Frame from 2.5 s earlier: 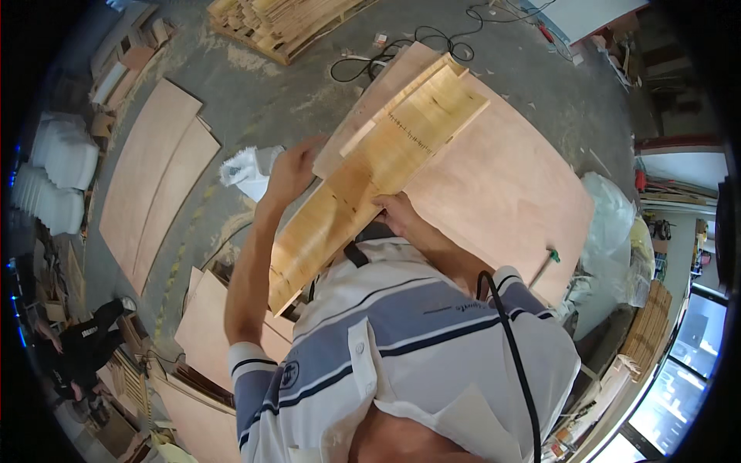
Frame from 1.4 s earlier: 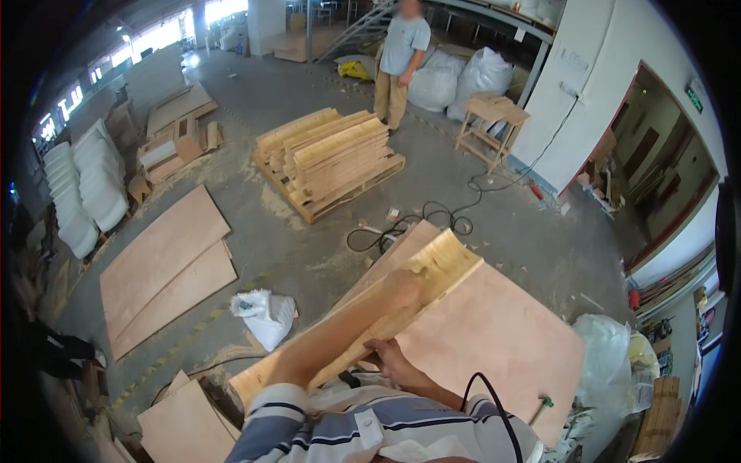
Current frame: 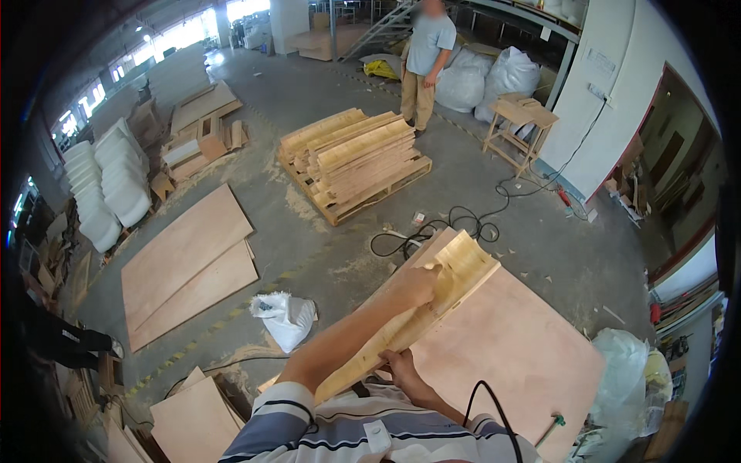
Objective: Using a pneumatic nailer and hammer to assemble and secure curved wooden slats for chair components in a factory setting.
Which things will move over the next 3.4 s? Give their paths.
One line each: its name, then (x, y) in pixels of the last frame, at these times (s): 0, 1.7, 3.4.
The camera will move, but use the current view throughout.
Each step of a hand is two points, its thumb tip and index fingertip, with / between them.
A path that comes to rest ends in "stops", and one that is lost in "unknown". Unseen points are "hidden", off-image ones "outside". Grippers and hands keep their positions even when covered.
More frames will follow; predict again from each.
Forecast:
curved wooden slat: (399, 328) (426, 378) (413, 353)
left hand: (430, 289)/(440, 263) (299, 408)/(302, 412) (295, 440)/(294, 435)
right hand: (382, 353)/(383, 345) (424, 369)/(424, 364) (443, 350)/(443, 352)

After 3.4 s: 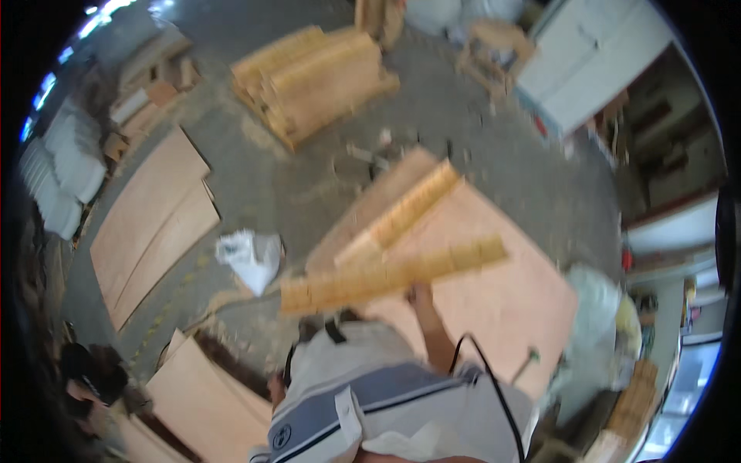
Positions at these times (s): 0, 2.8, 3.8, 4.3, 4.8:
curved wooden slat: (394, 277) (437, 257) stops
left hand: (286, 383)/(285, 377) (237, 248)/(239, 252) (212, 133)/(211, 136) (242, 69)/(240, 65) (262, 71)/(260, 63)
right hand: (425, 279)/(425, 281) (397, 380)/(400, 383) (297, 235)/(300, 241) (301, 160)/(300, 166) (223, 175)/(220, 180)

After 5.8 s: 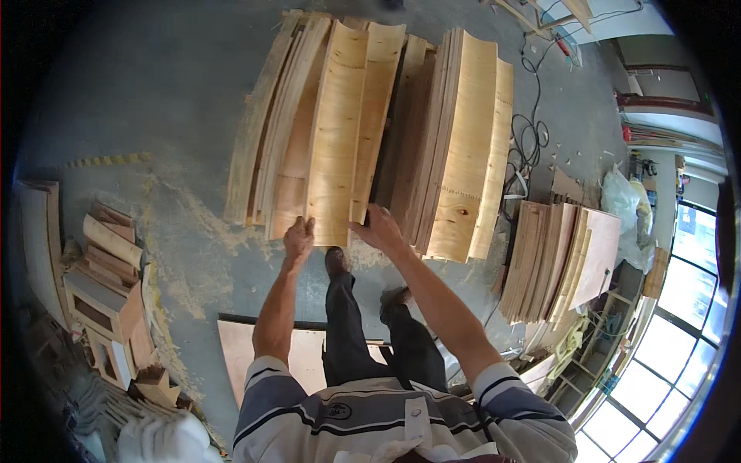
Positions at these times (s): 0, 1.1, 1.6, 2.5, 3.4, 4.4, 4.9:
curved wooden slat: (336, 133) (356, 158) (334, 149) (327, 132) stops
left hand: (314, 219)/(304, 227) (336, 225)/(332, 226) (290, 209)/(282, 203) (346, 273)/(340, 278) (535, 299)/(531, 298) (550, 342)/(544, 341) (561, 345)/(556, 345)
right hand: (349, 223)/(365, 205) (376, 252)/(382, 255) (369, 299)/(372, 299) (384, 378)/(379, 382) (513, 407)/(509, 405) (565, 380)/(562, 380) (588, 336)/(585, 335)

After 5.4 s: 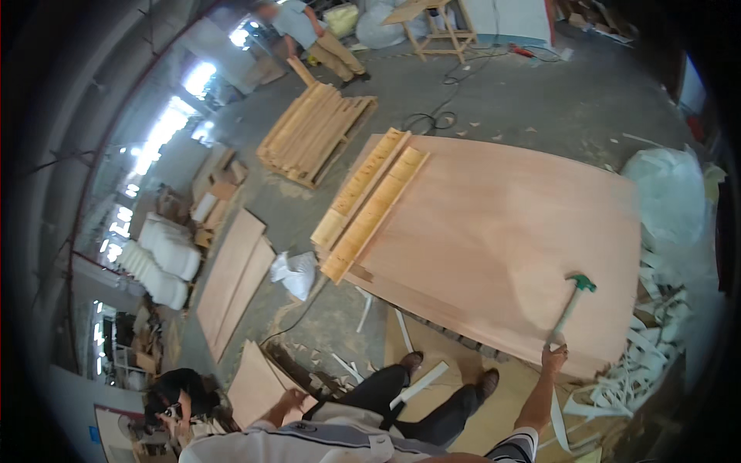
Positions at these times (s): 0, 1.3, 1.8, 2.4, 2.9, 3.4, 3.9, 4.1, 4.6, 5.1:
green claw hammer: (573, 299) (314, 193) (251, 184) (246, 168) (239, 154) (249, 147) (239, 152) (235, 153) (242, 119) (249, 110)
left hand: (306, 394)/(304, 398) (99, 320)/(97, 293) (117, 245)/(118, 248) (152, 179)/(151, 179) (228, 220)/(230, 227) (213, 212)/(213, 214) (219, 155)/(220, 157) (226, 147)/(227, 148) (248, 123)/(248, 125) (272, 103)/(273, 104)
right hand: (549, 345)/(563, 346) (296, 224)/(301, 230) (247, 203)/(249, 204) (246, 178)/(252, 179) (245, 161)/(248, 165) (254, 155)/(258, 156) (246, 172)/(247, 176) (246, 165)/(247, 169) (248, 134)/(247, 137) (248, 131)/(245, 133)

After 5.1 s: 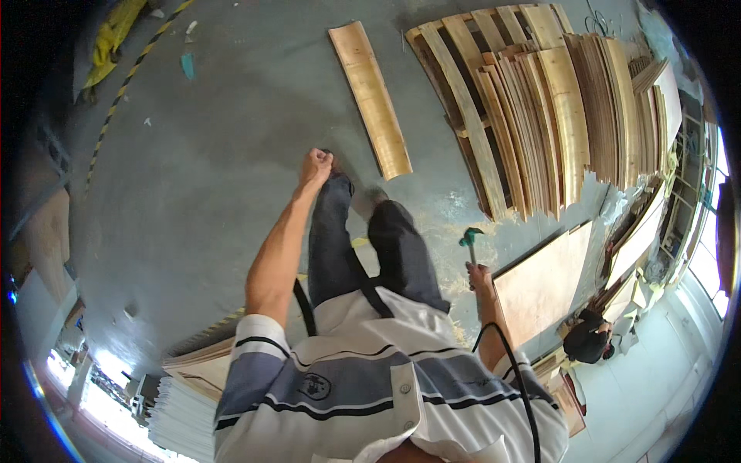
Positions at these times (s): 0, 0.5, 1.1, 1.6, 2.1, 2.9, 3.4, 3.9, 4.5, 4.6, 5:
curved wooden slat with stitched seam: (372, 97) (372, 97) (358, 52) (298, 59) (298, 69) (296, 75) stops
green claw hammer: (471, 245) (418, 147) (408, 113) (382, 69) (346, 64) (344, 67) (337, 58) (345, 47) (341, 53) (351, 50) (387, 65)
left hand: (331, 154)/(324, 157) (361, 112)/(349, 115) (354, 36)/(351, 34) (287, 56)/(288, 50) (284, 70)/(282, 65) (289, 73)/(284, 69) (290, 75)/(285, 67) (289, 73)/(286, 65) (291, 74)/(286, 64) (294, 73)/(286, 62) (306, 83)/(311, 72)
right hand: (467, 262)/(470, 272) (412, 159)/(417, 168) (404, 125)/(408, 132) (380, 83)/(387, 86) (345, 76)/(351, 77) (346, 74)/(352, 74) (341, 69)/(348, 70) (340, 61)/(345, 63) (345, 65)/(351, 65) (351, 65)/(357, 66) (382, 76)/(387, 83)

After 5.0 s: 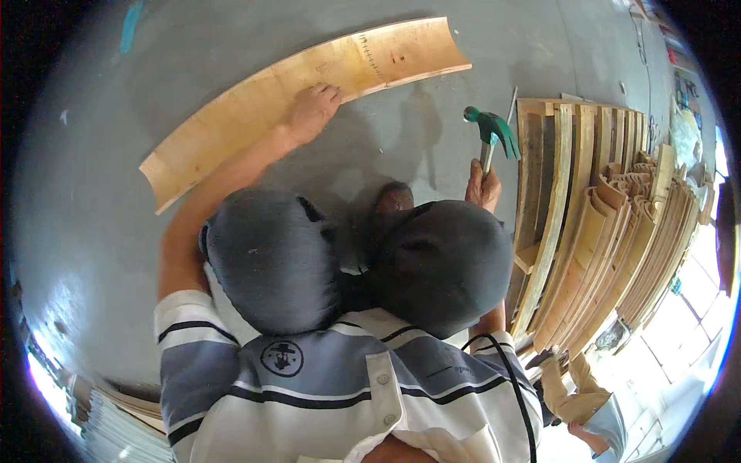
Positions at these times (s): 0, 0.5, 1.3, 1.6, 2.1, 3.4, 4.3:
curved wooden slat with stitched seam: (295, 86) (278, 41) (292, 35) (286, 45) (266, 55) (303, 47) (286, 59)
green claw hammer: (489, 141) (459, 127) (322, 74) (322, 82) (296, 75) (400, 114) (357, 89)
left hand: (319, 114)/(336, 95) (251, 61)/(239, 49) (245, 138)/(227, 121) (245, 137)/(229, 119) (237, 149)/(217, 129) (272, 139)/(276, 125) (312, 144)/(263, 113)
right hand: (475, 160)/(474, 172) (455, 149)/(460, 164) (342, 93)/(357, 98) (337, 105)/(351, 103) (306, 100)/(322, 103) (406, 134)/(410, 152) (349, 111)/(351, 123)

